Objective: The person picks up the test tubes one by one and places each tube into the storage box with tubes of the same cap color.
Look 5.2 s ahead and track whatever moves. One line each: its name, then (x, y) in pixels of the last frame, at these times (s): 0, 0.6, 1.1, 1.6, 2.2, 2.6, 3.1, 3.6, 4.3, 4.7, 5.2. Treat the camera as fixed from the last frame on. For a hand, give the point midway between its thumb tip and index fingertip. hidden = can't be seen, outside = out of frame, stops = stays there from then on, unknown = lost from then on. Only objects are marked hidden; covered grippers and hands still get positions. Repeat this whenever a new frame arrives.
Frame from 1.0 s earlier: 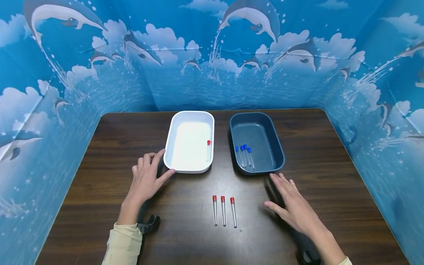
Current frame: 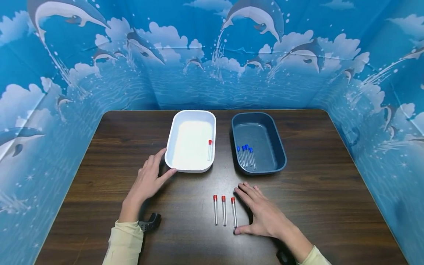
red-capped test tube: (235, 212) (235, 212) (235, 212) (234, 214) (236, 211) (233, 204) (225, 182) (216, 163) (208, 151) (203, 150) (202, 151)
right hand: (230, 209) (227, 214) (226, 215) (226, 217) (228, 212) (225, 205) (217, 184) (208, 164) (197, 151) (196, 150) (194, 152)

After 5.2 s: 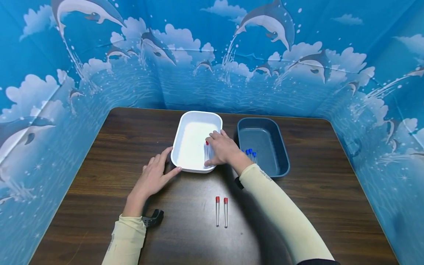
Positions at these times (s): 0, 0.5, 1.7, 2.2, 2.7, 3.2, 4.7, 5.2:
right hand: (200, 152) (198, 153) (198, 155) (197, 155) (197, 156) (196, 155) (203, 151) (218, 176)

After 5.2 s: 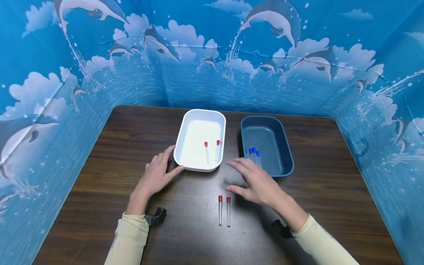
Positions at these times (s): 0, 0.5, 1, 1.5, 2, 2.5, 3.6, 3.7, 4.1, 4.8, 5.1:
red-capped test tube: (229, 211) (229, 211) (229, 211) (228, 212) (229, 212) (229, 210) (229, 168) (228, 164) (224, 154) (213, 146) (210, 147)
right hand: (221, 175) (226, 210) (222, 212) (222, 212) (223, 213) (223, 211) (223, 168) (222, 165) (217, 154) (207, 146) (204, 148)

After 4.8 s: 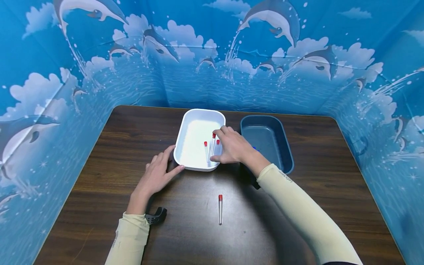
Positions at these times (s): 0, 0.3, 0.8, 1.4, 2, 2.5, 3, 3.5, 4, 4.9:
red-capped test tube: (213, 146) (210, 147) (209, 149) (209, 150) (206, 152) stops
right hand: (207, 146) (204, 147) (203, 149) (202, 149) (199, 153) (199, 154) (199, 155) (199, 154) (198, 152) (215, 160)

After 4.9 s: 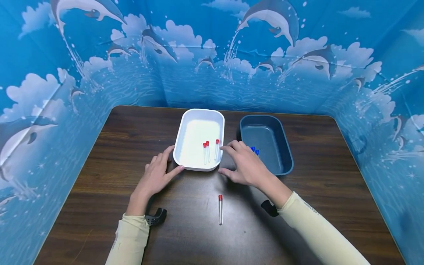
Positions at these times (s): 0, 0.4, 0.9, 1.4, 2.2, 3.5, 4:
red-capped test tube: (220, 209) (220, 209) (220, 209) (220, 208) (222, 210) (227, 207) (226, 192)
right hand: (215, 160) (218, 191) (215, 212) (214, 210) (216, 213) (222, 209) (221, 192)

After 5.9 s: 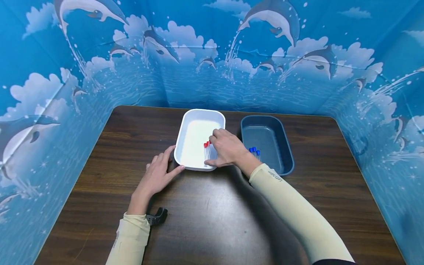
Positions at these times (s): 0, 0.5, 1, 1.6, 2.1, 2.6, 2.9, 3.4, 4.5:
red-capped test tube: (209, 151) (205, 151) (201, 151) (201, 152) (200, 153) (201, 153) (201, 153) (200, 153) hidden
right hand: (203, 152) (199, 152) (197, 152) stops

